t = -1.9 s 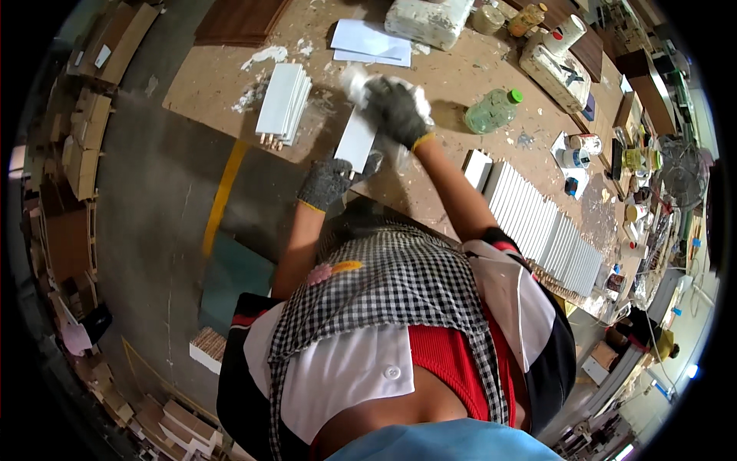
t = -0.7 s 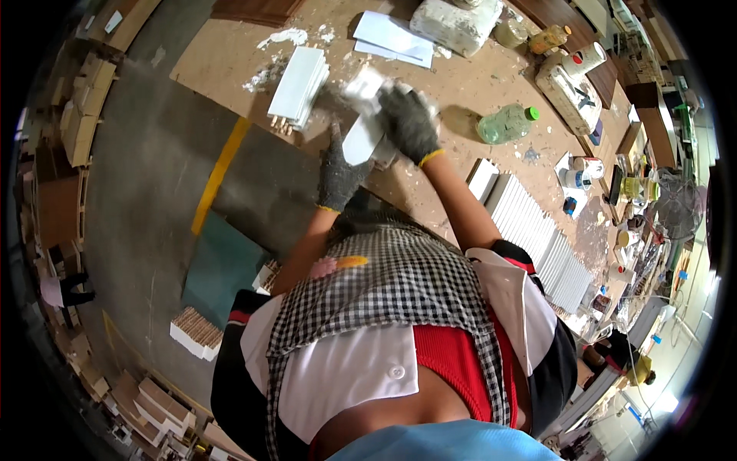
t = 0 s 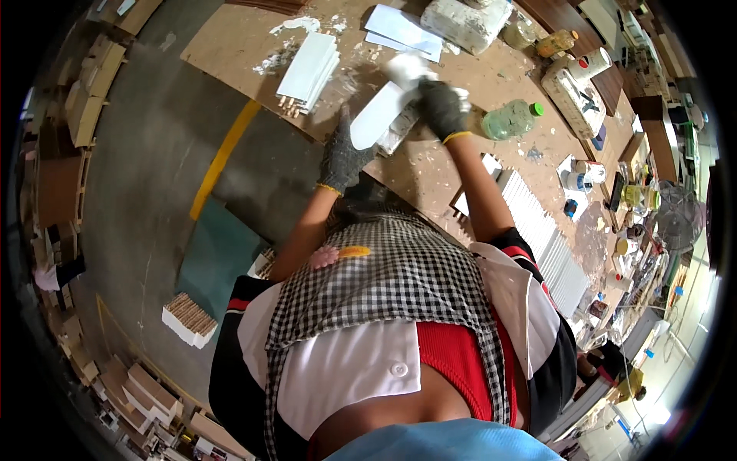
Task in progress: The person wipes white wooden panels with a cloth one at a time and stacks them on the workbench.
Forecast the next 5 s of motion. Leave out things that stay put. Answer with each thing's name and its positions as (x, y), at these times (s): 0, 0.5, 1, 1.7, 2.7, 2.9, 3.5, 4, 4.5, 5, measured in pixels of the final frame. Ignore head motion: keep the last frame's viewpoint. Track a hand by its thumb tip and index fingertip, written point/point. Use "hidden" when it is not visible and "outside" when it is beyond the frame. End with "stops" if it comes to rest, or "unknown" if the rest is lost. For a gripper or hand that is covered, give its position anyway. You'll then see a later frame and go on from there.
white cloth: (415, 78) (542, 205) (545, 249) (540, 237) (392, 120) (397, 109) (436, 108) (451, 109) (406, 114) (446, 115)
white wooden panel with dowels: (378, 115) (306, 68) (297, 71) stops
white wooden panel with dowels: (486, 171) (486, 171) (468, 177) (461, 164) (396, 129) (390, 124) (418, 112) (416, 104) (367, 101) (390, 115)
left hand: (375, 148)/(345, 106) (308, 100)/(276, 70) (445, 215)/(447, 180) (431, 196)/(439, 169) (383, 150)/(354, 114) (377, 143)/(352, 110) (385, 147)/(355, 109) (388, 140)/(358, 106) (367, 125)/(353, 110) (373, 140)/(373, 118)
right hand: (421, 99)/(419, 89) (538, 205)/(551, 190) (561, 262)/(568, 250) (554, 243)/(550, 228) (386, 103)/(386, 96) (382, 110)/(389, 107) (432, 84)/(431, 86) (452, 82)/(452, 85) (436, 87)/(440, 80) (469, 84)/(466, 87)

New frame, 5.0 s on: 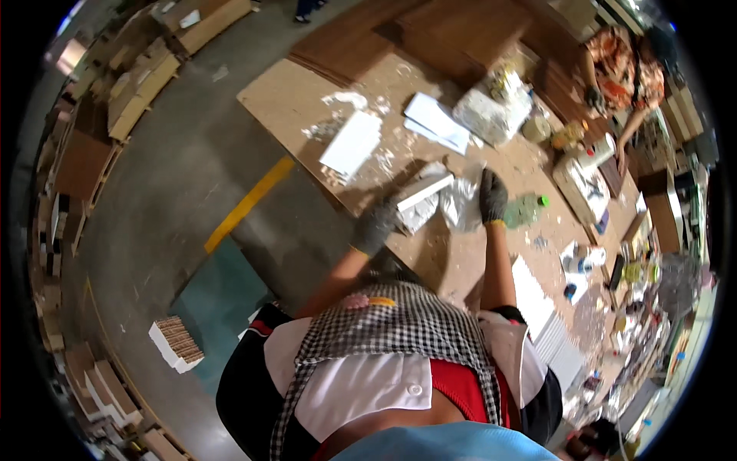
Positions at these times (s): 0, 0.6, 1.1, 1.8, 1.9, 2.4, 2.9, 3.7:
white cloth: (463, 198) (398, 188) (400, 193) (480, 254) stops
white wooden panel with dowels: (424, 190) (423, 184) (418, 187) (411, 185) (409, 185) (416, 193) stops
small blue tool: (571, 292) (571, 292) (571, 292) (571, 292) (571, 292) (573, 269) (449, 227) (448, 226)
left hand: (398, 214)/(401, 194) (397, 219)/(387, 193) (398, 223)/(386, 188) (395, 207)/(387, 176) (392, 208)/(385, 174) (403, 199)/(405, 194) (415, 205)/(413, 202) (416, 206)/(411, 204)
right hand: (485, 172)/(482, 175) (400, 219)/(397, 203) (417, 210)/(416, 197) (525, 250)/(524, 248) (553, 268)/(555, 266) (567, 273)/(571, 266) (448, 235)/(446, 218) (446, 237)/(445, 223)

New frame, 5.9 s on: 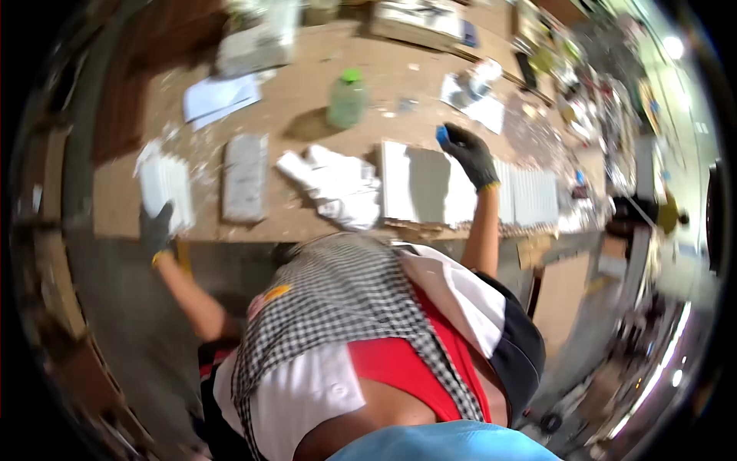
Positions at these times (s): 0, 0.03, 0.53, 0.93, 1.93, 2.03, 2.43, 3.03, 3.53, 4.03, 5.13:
white cloth: (337, 184) (337, 184) (337, 184) (323, 227) (330, 229) (269, 192) (288, 143) (199, 195) (201, 201) (227, 171) (421, 207)
white wooden panel with dowels: hidden hidden hidden hidden (268, 177) (257, 176) (256, 174) (248, 160) (245, 168) (249, 177) (151, 186)
small blue tool: (442, 136) (452, 131) (476, 128) (492, 126) stops
left hand: (172, 200)/(148, 192) (169, 206)/(144, 198) (166, 192)/(136, 186) (368, 182)/(361, 159) (261, 203)/(261, 183) (256, 210)/(250, 189) (251, 214)/(246, 188) (263, 212)/(228, 191) (245, 215)/(234, 194) (264, 206)/(228, 188) (199, 190)/(164, 183)
right hand: (447, 142)/(448, 130) (455, 136)/(458, 126) (470, 110)/(476, 98) (340, 224)/(332, 206) (343, 188)/(348, 153) (282, 195)/(275, 164) (284, 108)/(290, 104) (240, 215)/(228, 206) (256, 217)/(241, 207) (260, 200)/(246, 188) (454, 181)/(447, 163)

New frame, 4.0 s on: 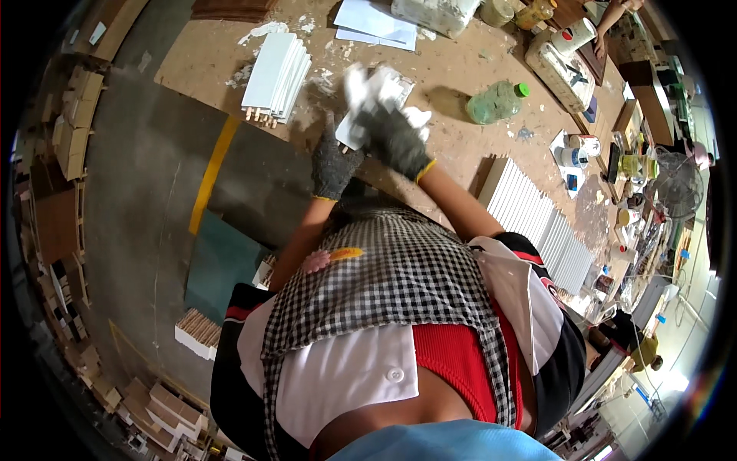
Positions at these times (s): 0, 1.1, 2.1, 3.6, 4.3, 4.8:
white cloth: (374, 95) (545, 215) (502, 68) (538, 129) (233, 69) (246, 80)
white wooden panel with dowels: (366, 113) (265, 65) (250, 62) stops
plastic bottle with green cap: (496, 103) (496, 103) (483, 93) (497, 105) stops
left hand: (363, 148)/(333, 112) (317, 97)/(287, 69) (449, 170)/(443, 160) (259, 105)/(223, 96) (272, 105)/(247, 90) (249, 100)/(254, 86)
right hand: (365, 140)/(357, 121) (559, 212)/(560, 195) (495, 74)/(506, 60) (570, 119)/(573, 116) (282, 93)/(249, 74) (278, 98)/(250, 87)

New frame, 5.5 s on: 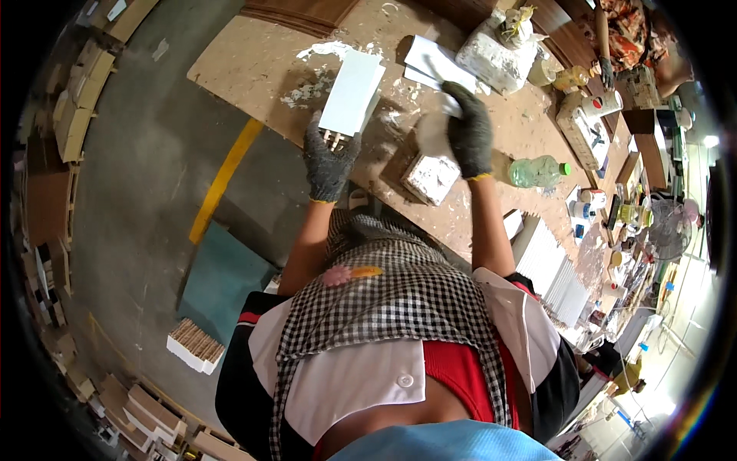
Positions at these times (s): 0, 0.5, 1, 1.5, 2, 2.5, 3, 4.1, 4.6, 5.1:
white cloth: (438, 121) (484, 160) stops
left hand: (356, 138)/(323, 114) (329, 59)/(331, 65) (334, 59)/(348, 68) (326, 76)/(344, 86) (287, 103)/(310, 99) (284, 118)/(322, 103) (319, 146)/(318, 138) (545, 323)/(557, 307) (534, 398)/(542, 391) (531, 352)/(539, 350)
right hand: (452, 117)/(438, 89) (403, 98)/(407, 76) (399, 93)/(371, 101) (365, 114)/(341, 115) (374, 107)/(378, 76) (362, 28)/(355, 24) (340, 129)/(336, 121) (487, 333)/(501, 326) (474, 373)/(476, 365) (463, 404)/(464, 402)

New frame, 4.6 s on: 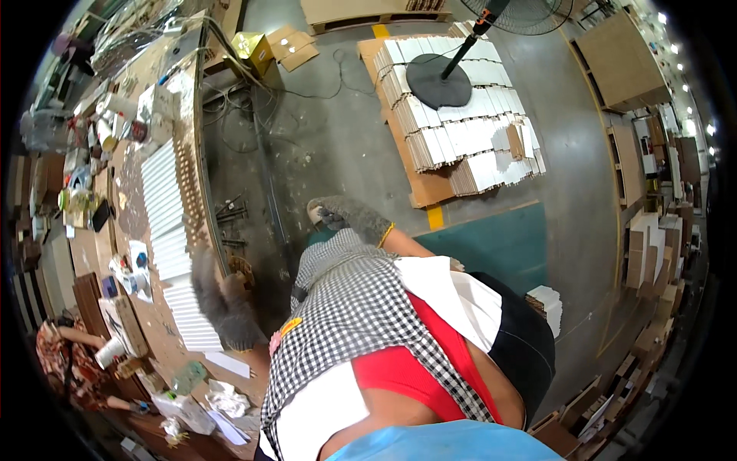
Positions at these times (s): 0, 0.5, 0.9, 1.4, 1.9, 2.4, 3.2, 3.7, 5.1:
black pedestal fan: (481, 25) (481, 25) (481, 25) (483, 31) (465, 9) outside outside outside outside
left hand: (228, 275)/(211, 252) (232, 185)/(221, 168) (268, 129)/(258, 124) (305, 198)/(299, 200) (321, 194)/(317, 197) (326, 191)/(323, 194) (326, 199)/(321, 200) (375, 253)/(375, 257) (277, 403)/(275, 412)
right hand: (325, 209)/(316, 211) (388, 107)/(385, 104) (478, 53)/(487, 50) (487, 36)/(489, 41) (470, 16)/(474, 21) (454, 6)/(459, 10) (444, 9)/(452, 7) (382, 103)/(382, 98) (224, 391)/(213, 385)

